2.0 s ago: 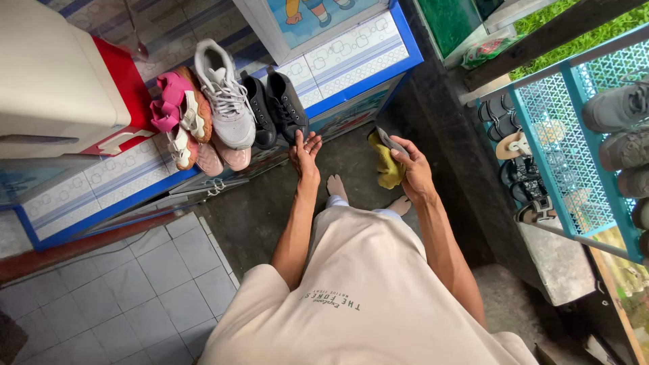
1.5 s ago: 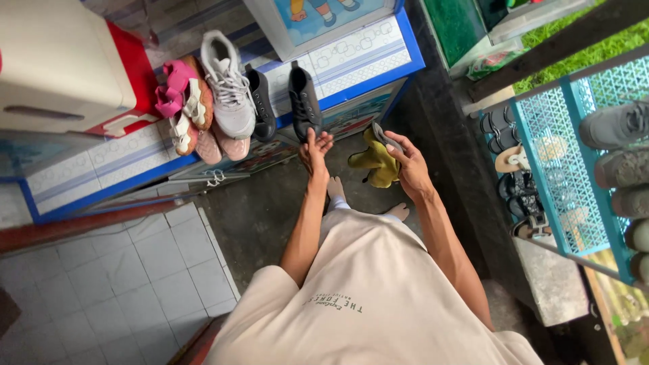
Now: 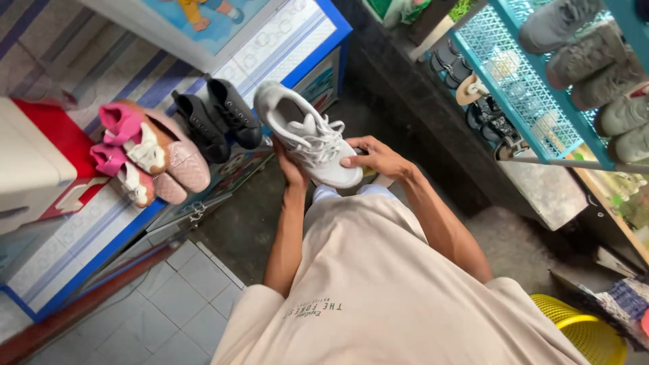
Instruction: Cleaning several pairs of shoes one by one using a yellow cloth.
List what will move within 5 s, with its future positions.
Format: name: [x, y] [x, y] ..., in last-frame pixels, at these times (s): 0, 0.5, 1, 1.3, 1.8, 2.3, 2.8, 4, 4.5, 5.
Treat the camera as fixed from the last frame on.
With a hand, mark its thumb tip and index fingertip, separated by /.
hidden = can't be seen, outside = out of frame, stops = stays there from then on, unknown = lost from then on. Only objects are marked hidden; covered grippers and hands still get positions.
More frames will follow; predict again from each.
yellow and grey cloth: [363, 162] [439, 94] [414, 135] [492, 81] [384, 151] [447, 121] hidden [416, 157] [439, 162] [420, 86]
white lace-up sneaker: [308, 137] [381, 122] [374, 120] [375, 124] [371, 88] [475, 48] [405, 95] [438, 101] [372, 90] [389, 137]
left hand: [272, 138]/[299, 115] [361, 102]/[377, 99] [354, 103]/[359, 117] [342, 98]/[362, 90] [367, 81]/[382, 63] [357, 96]/[384, 92] [372, 117]/[399, 109] [369, 103]/[395, 101] [365, 81]/[374, 75] [410, 131]/[402, 99]
right hand: [342, 164]/[330, 154] [445, 107]/[452, 88] [406, 145]/[412, 129] [510, 97]/[513, 75] [440, 104]/[403, 108] [447, 123]/[494, 65] [421, 122]/[452, 84] [466, 116]/[434, 107] [451, 144]/[440, 135] [408, 96]/[435, 65]

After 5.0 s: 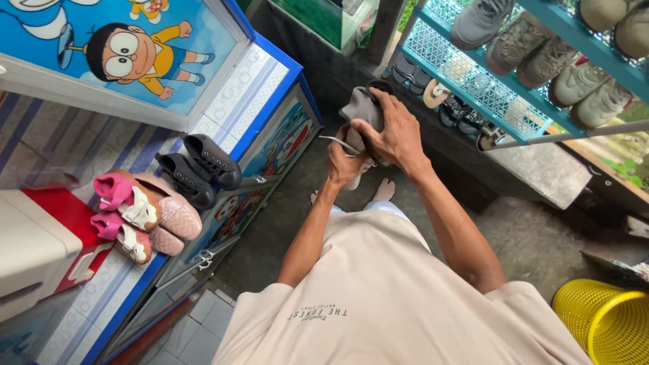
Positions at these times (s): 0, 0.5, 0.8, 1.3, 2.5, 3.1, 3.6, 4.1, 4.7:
yellow and grey cloth: [363, 109] [377, 183] [366, 192] [423, 115] [441, 72] [438, 74] [441, 71] [436, 78] [444, 73]
white lace-up sneaker: [357, 157] [347, 132] [358, 124] [445, 39] [452, 19] [447, 17] [442, 20] [443, 18] [449, 12]
left hand: [374, 148]/[359, 121] [328, 123]/[345, 119] [339, 103]/[362, 109] [427, 77]/[418, 73] [443, 20]/[437, 16] [439, 23]/[427, 8] [441, 33]/[423, 18] [442, 28]/[427, 12] [447, 25]/[429, 5]
right hand: [355, 121]/[371, 88] [374, 130]/[358, 133] [364, 162]/[361, 149] [440, 82]/[432, 81] [474, 45]/[462, 59] [470, 52]/[461, 58] [473, 54]/[463, 57] [473, 60]/[463, 62] [467, 57]/[461, 61]

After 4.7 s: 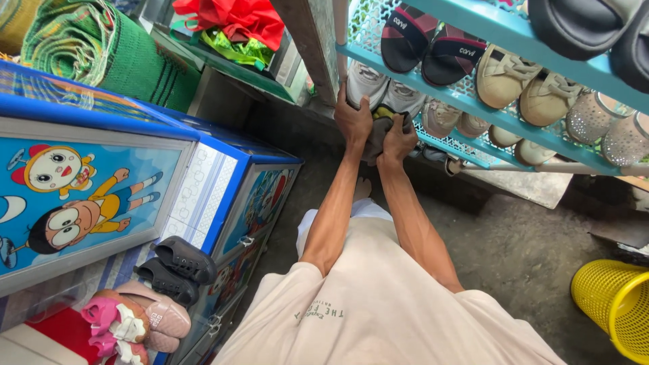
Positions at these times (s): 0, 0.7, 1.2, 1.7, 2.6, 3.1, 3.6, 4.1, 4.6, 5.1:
yellow and grey cloth: [379, 134] [382, 137] [373, 154] [298, 174] [235, 268] [296, 230] [298, 263] [327, 230] [311, 297] [401, 237]
black lace-up shoe: [186, 260] [186, 260] [186, 260] [186, 260] [223, 253] [293, 231] [298, 248] [304, 267] [313, 234] [400, 169]
left hand: [366, 96]/[344, 80] [370, 95]/[347, 76] [356, 111]/[350, 99] [308, 180]/[306, 176] [239, 270]/[240, 273] [296, 255]/[287, 239] [293, 246]/[300, 231] [280, 273]/[300, 264] [292, 253]/[310, 238] [371, 149]/[363, 127]
right hand: [398, 116]/[394, 119] [401, 114]/[395, 120] [394, 132]/[387, 135] [293, 195]/[291, 177] [241, 275]/[237, 263] [284, 236]/[296, 214] [276, 281]/[274, 272] [345, 209]/[340, 199] [320, 256]/[312, 243] [402, 201]/[399, 189]

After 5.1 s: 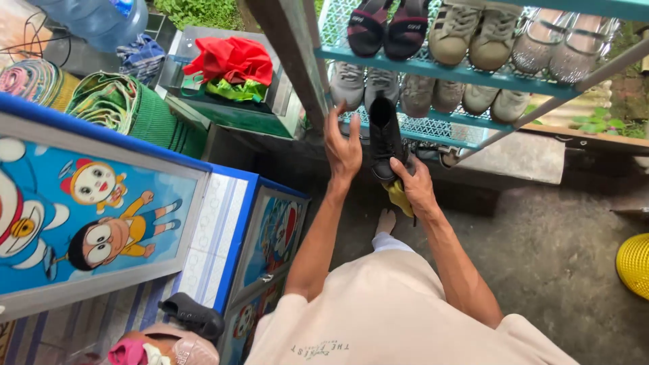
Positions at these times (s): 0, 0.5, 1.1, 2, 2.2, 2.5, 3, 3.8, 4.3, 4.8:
yellow and grey cloth: [401, 197] [415, 177] [408, 177] [361, 159] [368, 163] [383, 163] [404, 172] [404, 211] [450, 209] [510, 202]
black lace-up shoe: [385, 137] [396, 120] [382, 127] [349, 88] [355, 91] [380, 94] [407, 102] [383, 159] [455, 154] [492, 133]
left hand: [353, 115]/[344, 103] [389, 23]/[341, 10] [383, 28]/[346, 11] [351, 107]/[344, 89] [359, 121]/[350, 99] [363, 63]/[345, 46] [394, 29]/[355, 6] [385, 173]/[373, 157] [446, 185]/[436, 168] [487, 137]/[477, 126]
right hand: [392, 161]/[389, 156] [404, 141]/[400, 145] [395, 144]/[391, 143] [365, 116]/[362, 114] [371, 122]/[366, 118] [392, 126]/[387, 121] [416, 133]/[409, 131] [392, 179]/[391, 178] [459, 175]/[457, 173] [509, 183]/[511, 186]

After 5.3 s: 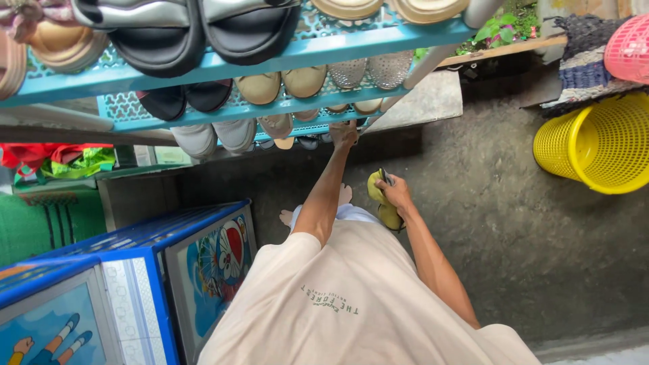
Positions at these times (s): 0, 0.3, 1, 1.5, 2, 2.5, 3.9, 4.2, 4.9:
yellow and grey cloth: [383, 198] [360, 185] [239, 291] outside outside outside [224, 347] [270, 325] [337, 295]
black lace-up shoe: [328, 166] [314, 190] [271, 262] stops
black lace-up shoe: outside outside outside [188, 343] [241, 299] [221, 263] [244, 305] [261, 292] [302, 217]
left hand: [354, 124]/[352, 120] [339, 144]/[329, 137] [204, 356]/[208, 352] outside outside [210, 350]/[223, 341] outside/[226, 352] [236, 341]/[240, 319] [297, 239]/[296, 223]
right hand: [377, 181]/[378, 178] [357, 174]/[357, 169] [213, 276]/[211, 275] outside outside [186, 360]/[184, 355] [228, 350]/[224, 341] [263, 328]/[246, 312] [343, 253]/[335, 247]

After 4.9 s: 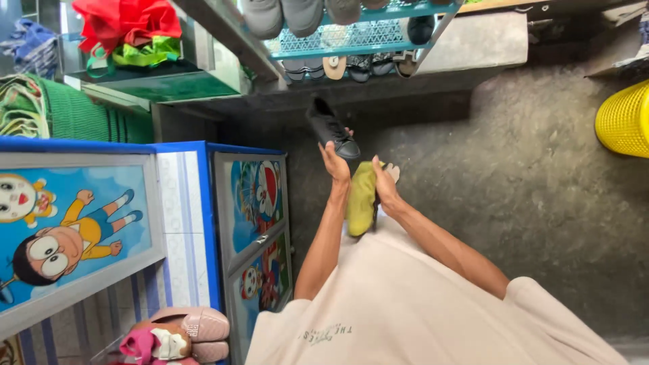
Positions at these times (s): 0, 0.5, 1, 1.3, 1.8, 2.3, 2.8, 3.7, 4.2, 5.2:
yellow and grey cloth: [362, 198] [413, 87] [423, 39] [417, 31] [415, 35] [376, 28] [282, 131] [189, 192] [219, 182] [189, 163]
black lace-up shoe: [333, 129] [406, 27] outside outside outside outside stops
pink and white child's sandal: [155, 344] [155, 344] [155, 344] [155, 344] [155, 344] [155, 344] [155, 344] [170, 241] [195, 163] [250, 180]
left hand: [329, 138]/[329, 124] [393, 63]/[386, 61] [413, 13]/[401, 8] outside outside [369, 34]/[367, 31] [270, 158]/[266, 159] [195, 252]/[201, 255] [213, 198]/[209, 207] [198, 179]/[207, 173]
right hand: [375, 150]/[366, 152] [410, 65]/[409, 66] [422, 13]/[429, 12] [425, 4]/[431, 12] [422, 19]/[423, 24] [376, 23]/[370, 28] [272, 117]/[266, 118] [196, 196]/[196, 191] [200, 146]/[186, 146] [212, 185]/[192, 163]

